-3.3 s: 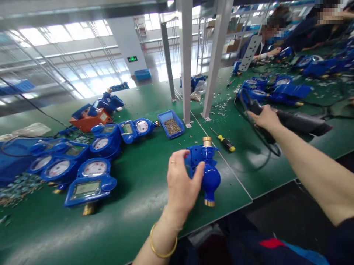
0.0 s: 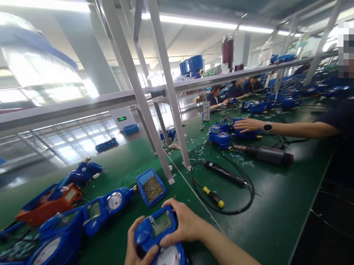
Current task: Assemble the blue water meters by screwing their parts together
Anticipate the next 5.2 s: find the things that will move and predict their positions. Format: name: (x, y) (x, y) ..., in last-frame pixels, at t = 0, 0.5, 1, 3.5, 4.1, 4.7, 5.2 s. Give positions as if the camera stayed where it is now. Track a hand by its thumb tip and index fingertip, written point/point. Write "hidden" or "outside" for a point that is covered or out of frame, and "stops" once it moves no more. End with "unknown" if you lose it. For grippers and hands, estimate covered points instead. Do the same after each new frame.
blue water meter: (162, 241) (157, 229) hidden outside outside outside outside
black electric screwdriver: (226, 173) (226, 173) (226, 173) (226, 173) (226, 173) (220, 175) (227, 166)
blue display cover with window: (158, 227) (158, 227) (197, 180) hidden hidden hidden hidden
LCD circuit board module: (163, 223) (163, 227) hidden (165, 239) (171, 236) (162, 238) (166, 236)
right hand: (161, 256)/(161, 209) outside/(152, 214) (205, 173)/(188, 178) (233, 249)/(244, 258) outside/(192, 243) (217, 186)/(218, 176) (223, 174)/(225, 161)

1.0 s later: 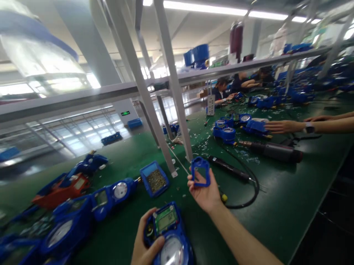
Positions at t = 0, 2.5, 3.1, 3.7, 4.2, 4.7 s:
blue water meter: hidden (172, 255) (179, 251) (170, 254) (175, 251) (170, 256)
black electric screwdriver: (231, 169) (231, 169) (231, 169) (223, 169) (231, 160) hidden
right hand: (209, 167)/(191, 171) (234, 239)/(245, 248) (199, 252)/(194, 231) (220, 180)/(222, 170) (226, 168)/(229, 156) unknown

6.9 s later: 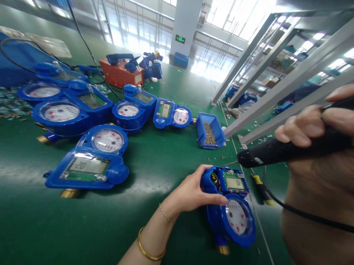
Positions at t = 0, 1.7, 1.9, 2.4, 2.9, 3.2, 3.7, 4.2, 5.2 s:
blue water meter: (230, 206) (231, 209) (234, 212) (235, 211) (250, 222) (253, 224) (248, 221) (251, 222) (256, 227)
black electric screwdriver: hidden (320, 123) (274, 148) (233, 151) (238, 155) stops
LCD circuit board module: (234, 183) (233, 183) (234, 187) (232, 188) (245, 195) (242, 195) (247, 199) (254, 206) (272, 215)
left hand: (229, 206)/(217, 171) (229, 212)/(213, 174) (231, 219)/(211, 178) (230, 223)/(207, 180) (248, 246)/(225, 192) (251, 257)/(221, 173) (244, 245)/(225, 175) (242, 247)/(240, 183) (243, 251)/(247, 186)

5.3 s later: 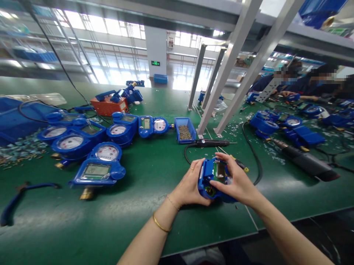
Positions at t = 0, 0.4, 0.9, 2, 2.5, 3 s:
LCD circuit board module: (218, 170) (220, 172) (213, 174) (217, 166) (216, 168) (214, 159)
left hand: (212, 204)/(208, 161) (213, 207)/(209, 162) (218, 211)/(210, 163) (220, 209)/(208, 162) (222, 206)/(206, 160) (213, 183)/(198, 154)
right hand: (209, 181)/(216, 156) (212, 180)/(215, 161) (208, 183)/(207, 166) (210, 174)/(220, 148) (218, 169)/(227, 145) (222, 166)/(218, 170)

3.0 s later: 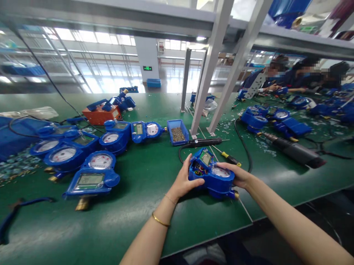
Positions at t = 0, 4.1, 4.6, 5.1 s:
blue water meter: (94, 175) hidden hidden (174, 173)
right hand: (214, 165)/(211, 169) (233, 157)/(231, 155) (231, 156)/(229, 151) (229, 158)/(228, 155)

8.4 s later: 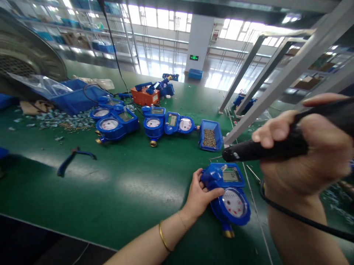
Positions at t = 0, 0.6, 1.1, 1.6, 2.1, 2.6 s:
black electric screwdriver: (293, 138) (224, 124) (218, 124) (212, 126) (219, 124) hidden
right hand: (274, 121)/(289, 107) (206, 128)/(211, 125) (200, 129)/(205, 126) (195, 132)/(201, 130) (203, 129)/(208, 128) unknown

